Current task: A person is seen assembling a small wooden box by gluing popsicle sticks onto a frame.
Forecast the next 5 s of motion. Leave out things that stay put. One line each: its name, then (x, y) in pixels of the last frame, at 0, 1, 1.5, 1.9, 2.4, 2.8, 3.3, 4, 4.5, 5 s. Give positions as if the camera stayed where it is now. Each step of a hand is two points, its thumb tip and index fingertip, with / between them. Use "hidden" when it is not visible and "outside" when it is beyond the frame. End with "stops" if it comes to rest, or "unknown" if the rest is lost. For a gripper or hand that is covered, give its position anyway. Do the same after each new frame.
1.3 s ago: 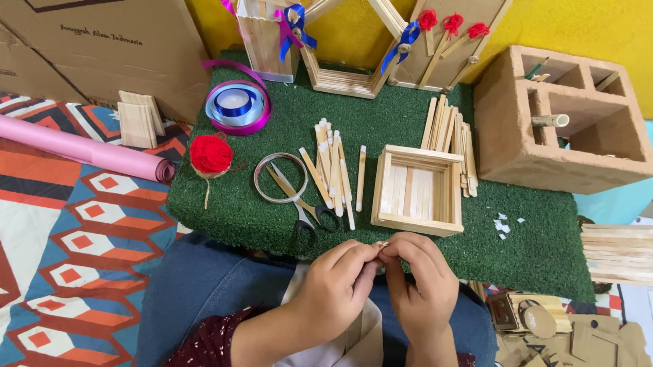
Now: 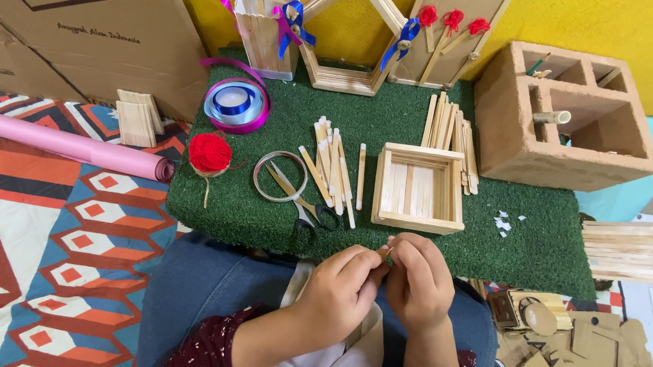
right hand: (396, 251)/(395, 246) (395, 252)/(402, 247) (384, 258)/(392, 250) stops

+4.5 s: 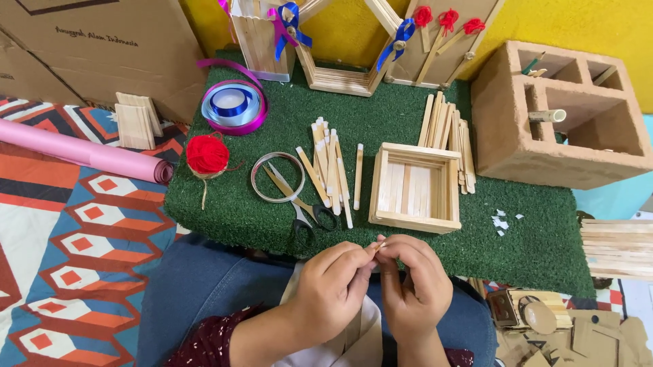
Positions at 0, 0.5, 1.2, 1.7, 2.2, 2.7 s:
wooden popsicle stick with taped ends: (373, 252) (374, 251) (374, 250) (377, 250) (388, 257) (368, 257)
left hand: (371, 265)/(373, 259) (374, 264)/(371, 262) (374, 263)/(371, 259) (375, 263)/(377, 252) (379, 273)/(390, 256) (377, 258)/(378, 241)
right hand: (377, 258)/(382, 251) (380, 255)/(385, 250) (379, 254)/(386, 248) (385, 252)/(390, 245) (392, 250)/(401, 250) (463, 246)/(459, 240)

